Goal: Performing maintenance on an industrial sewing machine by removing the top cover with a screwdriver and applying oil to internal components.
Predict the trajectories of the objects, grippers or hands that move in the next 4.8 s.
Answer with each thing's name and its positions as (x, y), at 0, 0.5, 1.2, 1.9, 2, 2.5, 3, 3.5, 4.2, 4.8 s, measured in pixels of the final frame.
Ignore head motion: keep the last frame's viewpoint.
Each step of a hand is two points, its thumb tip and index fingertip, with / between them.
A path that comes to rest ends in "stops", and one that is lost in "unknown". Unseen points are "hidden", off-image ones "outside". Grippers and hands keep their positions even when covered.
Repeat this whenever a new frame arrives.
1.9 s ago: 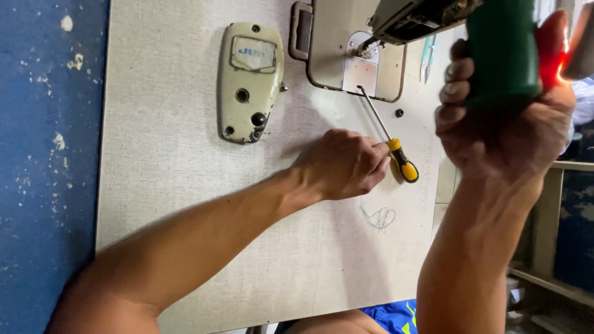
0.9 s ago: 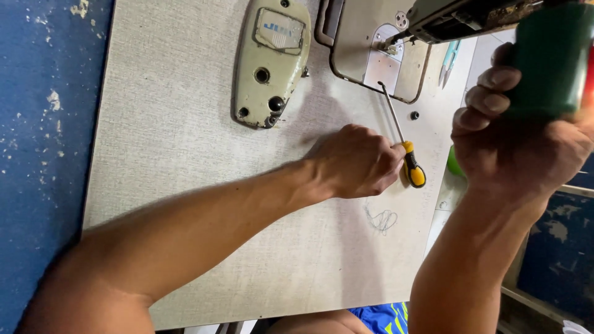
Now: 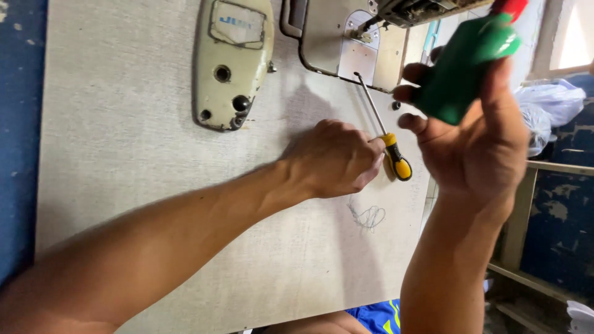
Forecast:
green oil bottle with red nozzle: (466, 67) (440, 103) (453, 81) (468, 64) (463, 65) (498, 53) (472, 88) (475, 58) (512, 46) (503, 40)
left hand: (376, 158)/(358, 164) (370, 160)/(345, 164) (380, 159)/(349, 163) (383, 163)/(359, 164) (383, 163)/(360, 165) (390, 159)/(365, 160) (385, 159)/(367, 160) (385, 160)/(362, 161) (385, 159)/(363, 162) (381, 160)/(358, 163)
right hand: (503, 66)/(441, 46) (450, 112)/(412, 108) (473, 81)/(423, 85) (490, 60)/(433, 83) (476, 65)/(430, 79) (526, 52)/(470, 49) (455, 111)/(427, 110) (468, 65)/(461, 91) (561, 27)/(486, 8) (567, 29)/(467, 7)

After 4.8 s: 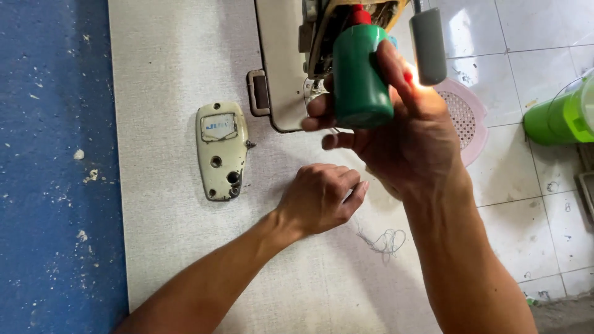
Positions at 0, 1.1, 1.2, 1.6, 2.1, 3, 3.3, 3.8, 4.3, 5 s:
green oil bottle with red nozzle: (361, 72) (351, 106) (351, 128) (365, 139) (369, 144) (359, 145) (365, 144) (378, 146) (381, 144) (375, 135)
left hand: (364, 184)/(344, 192) (365, 183)/(350, 192) (366, 184)/(348, 194) (366, 185)/(357, 186) (365, 184)/(355, 187) (364, 182)/(350, 185) (364, 184)/(353, 189) (364, 190)/(345, 191) (362, 189)/(349, 186) (361, 185)/(344, 192)
right hand: (384, 54)/(334, 58) (364, 99)/(331, 93) (354, 130)/(334, 139) (355, 151)/(356, 148) (360, 156)/(357, 148) (351, 157)/(346, 144) (358, 157)/(353, 144) (369, 155)/(365, 147) (373, 155)/(367, 139) (360, 142)/(367, 143)

